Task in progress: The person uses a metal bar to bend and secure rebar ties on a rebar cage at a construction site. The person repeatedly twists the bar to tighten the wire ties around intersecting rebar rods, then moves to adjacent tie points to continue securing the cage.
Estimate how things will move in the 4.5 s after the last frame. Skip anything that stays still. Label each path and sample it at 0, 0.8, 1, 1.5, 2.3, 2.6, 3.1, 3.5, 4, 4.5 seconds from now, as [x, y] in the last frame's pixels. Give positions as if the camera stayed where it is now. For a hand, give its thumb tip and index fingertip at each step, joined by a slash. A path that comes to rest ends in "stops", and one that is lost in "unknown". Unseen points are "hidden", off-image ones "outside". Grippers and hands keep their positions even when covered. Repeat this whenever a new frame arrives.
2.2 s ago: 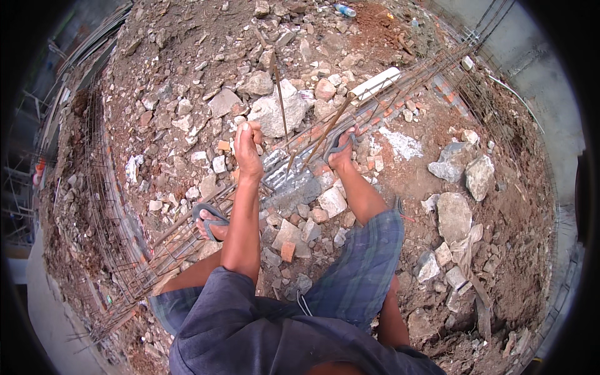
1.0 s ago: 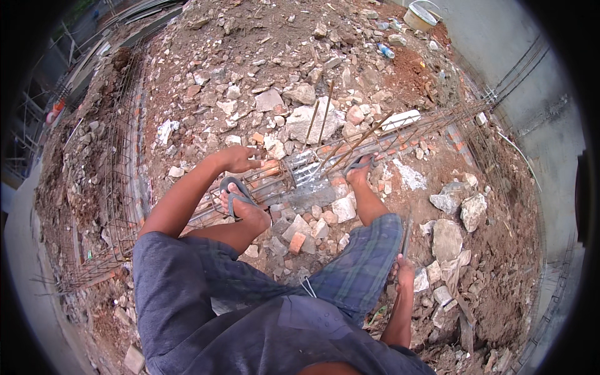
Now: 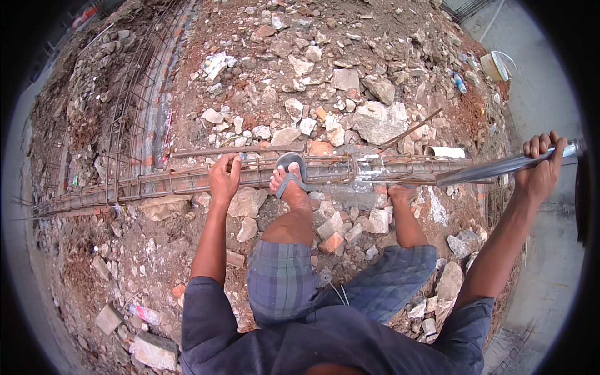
shiny steel rebar bending bar: [511, 164] [471, 98] [472, 100] [493, 133] [505, 165] [505, 175] [507, 171] [506, 172] [506, 186] [496, 207]
rusty brown rebar bending bar: [234, 150] [223, 150] [217, 135] [294, 93] [356, 83] [359, 91] [341, 94] [350, 94] [346, 89] [351, 97]
left hand: [239, 160]/[237, 156] [238, 154]/[231, 147] [245, 143]/[234, 134] [319, 122]/[304, 101] [349, 96]/[349, 82] [352, 100]/[358, 91] [349, 106]/[339, 105] [359, 98]/[354, 103] [355, 97]/[346, 100] [354, 95]/[355, 102]
right hand: [560, 141]/[548, 132] [515, 65]/[508, 70] [506, 64]/[501, 70] [517, 114]/[504, 124] [523, 159]/[509, 165] [522, 179]/[509, 178] [520, 171]/[510, 170] [521, 176]/[511, 173] [524, 203]/[505, 188] [514, 241]/[495, 223]

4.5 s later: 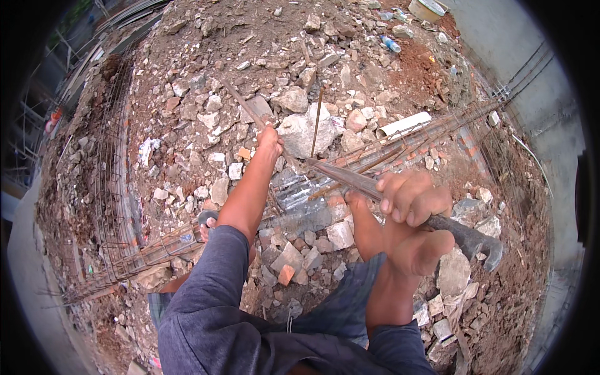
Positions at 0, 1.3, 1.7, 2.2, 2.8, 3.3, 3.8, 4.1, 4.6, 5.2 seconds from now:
shiny steel rebar bending bar: [394, 199] [376, 239] [346, 201] [369, 249] [348, 274] [373, 226] [360, 229] [360, 220] [357, 224] [345, 239]
rusty brown rebar bending bar: [262, 126] [248, 147] [258, 134] [276, 125] [279, 127] [257, 125] [269, 125] [260, 120] [275, 105] [260, 99]
left hand: [267, 121]/[271, 126] [254, 143]/[252, 153] [259, 128]/[259, 136] [277, 120]/[274, 129] [282, 113]/[282, 122] [264, 115]/[266, 124] [270, 114]/[270, 120] [265, 110]/[268, 116] [278, 92]/[277, 98] [261, 85]/[231, 70]
right hand: [452, 252]/[412, 223] [433, 302]/[416, 300] [377, 317]/[376, 252] [384, 303]/[405, 274] [352, 321]/[366, 305] [389, 269]/[404, 258] [368, 263]/[376, 252] [365, 256]/[370, 243] [359, 252]/[369, 245] [357, 289]/[370, 281]

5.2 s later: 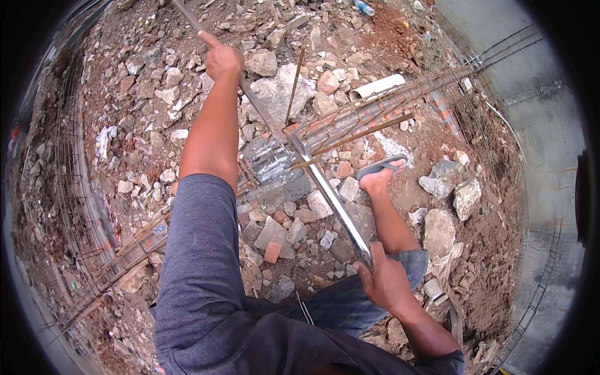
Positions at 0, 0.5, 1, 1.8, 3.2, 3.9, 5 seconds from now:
shiny steel rebar bending bar: [339, 211] [321, 216] [302, 205] [302, 194] [348, 201] [226, 77] [220, 84]
rusty brown rebar bending bar: [230, 64] [226, 70] [218, 64] [229, 67] [149, 88] [166, 113] [164, 135]
left hand: [230, 49]/[196, 35] [222, 43]/[215, 42] [219, 47]/[210, 49] [222, 53]/[186, 38] [170, 70]/[174, 76] [192, 105]/[194, 110] [251, 116]/[245, 103]
right hand: [358, 263]/[370, 252] [333, 267]/[340, 259] [314, 250]/[320, 242] [308, 224]/[313, 226] unknown

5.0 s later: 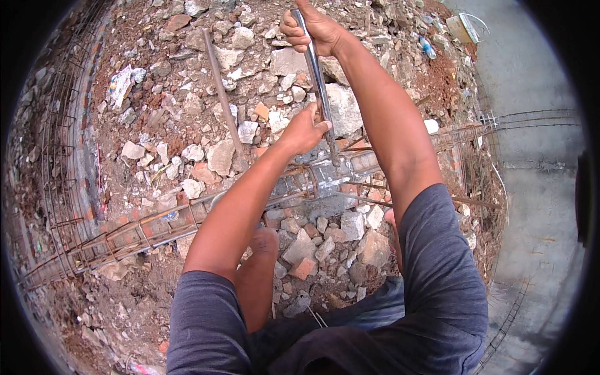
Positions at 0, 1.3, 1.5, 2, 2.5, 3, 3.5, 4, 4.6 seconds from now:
shiny steel rebar bending bar: [317, 77] [324, 81] [323, 84] [321, 90] [324, 91] [322, 90] [352, 88] [351, 93] [369, 89]
left hand: [331, 125]/[320, 105] [342, 117]/[326, 101] [343, 124]/[328, 110] [338, 124]/[333, 116] [341, 122]/[326, 110] [339, 124]/[325, 112] [351, 131]/[338, 110] [351, 137]/[341, 120] [376, 108]/[365, 110]
right hand: outside/[293, 24] [305, 32]/[306, 36] [301, 34]/[309, 40] [290, 37]/[302, 40] [295, 36]/[303, 41] [295, 34]/[305, 40] [339, 33]/[337, 38] [333, 35]/[341, 40] [360, 39]/[367, 49]

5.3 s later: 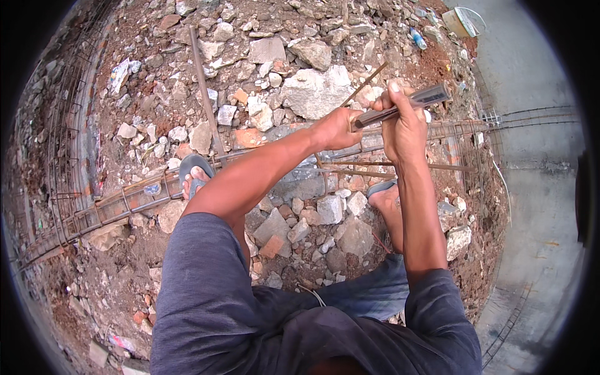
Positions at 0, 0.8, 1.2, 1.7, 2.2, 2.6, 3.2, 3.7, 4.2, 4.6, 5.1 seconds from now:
shiny steel rebar bending bar: [384, 112] [381, 100] [412, 175] [402, 197] [385, 202] [391, 201] [397, 179] [447, 174] [409, 162] [390, 150] [391, 199]
left hand: [362, 138]/[361, 133] [346, 136]/[343, 132] [303, 174]/[290, 166] [313, 175]/[299, 169] [312, 168]/[302, 169] [314, 163]/[313, 169] [317, 160]/[311, 165] [319, 164]/[312, 169] [322, 170]/[316, 174] [322, 172]/[316, 175] [320, 175]/[316, 178]
right hand: [396, 88]/[397, 95] [425, 63]/[413, 86] [432, 156]/[410, 169] [409, 227]/[397, 232] [397, 256]/[385, 256] [413, 233]/[398, 237] [427, 182]/[410, 193] [503, 181]/[482, 163] [466, 135]/[454, 144] [447, 123]/[438, 131] [448, 239]/[435, 234]

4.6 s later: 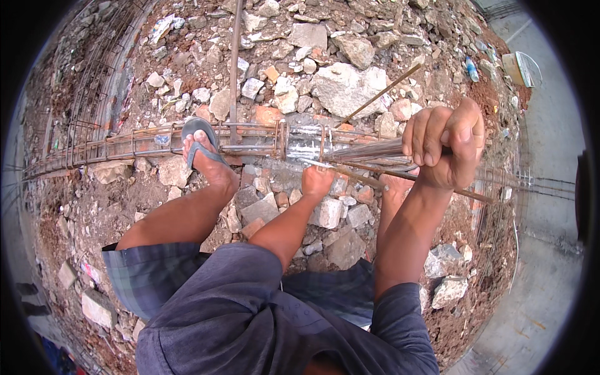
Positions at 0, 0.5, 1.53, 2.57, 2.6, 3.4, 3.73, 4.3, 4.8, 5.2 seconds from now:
shiny steel rebar bending bar: [386, 149] [375, 211] [345, 221] [354, 238] [350, 234] [363, 242] [356, 238] [321, 228] [303, 204] [306, 202]
left hand: [331, 171]/[325, 172] [328, 173]/[324, 175] [328, 173]/[323, 174] [319, 179]/[314, 177] [319, 176]/[314, 177] [368, 190]/[359, 204] [369, 207]/[363, 211] [337, 236]/[337, 231] [316, 217]/[313, 217] [321, 209]/[317, 210]
right hand: [465, 132]/[453, 142] [428, 283]/[418, 271] [322, 314]/[334, 301] [346, 315]/[346, 310] [343, 315]/[342, 310] [369, 280]/[372, 261] [343, 270]/[352, 274] [309, 274]/[318, 269] [291, 241]/[297, 244] [294, 246]/[300, 247]

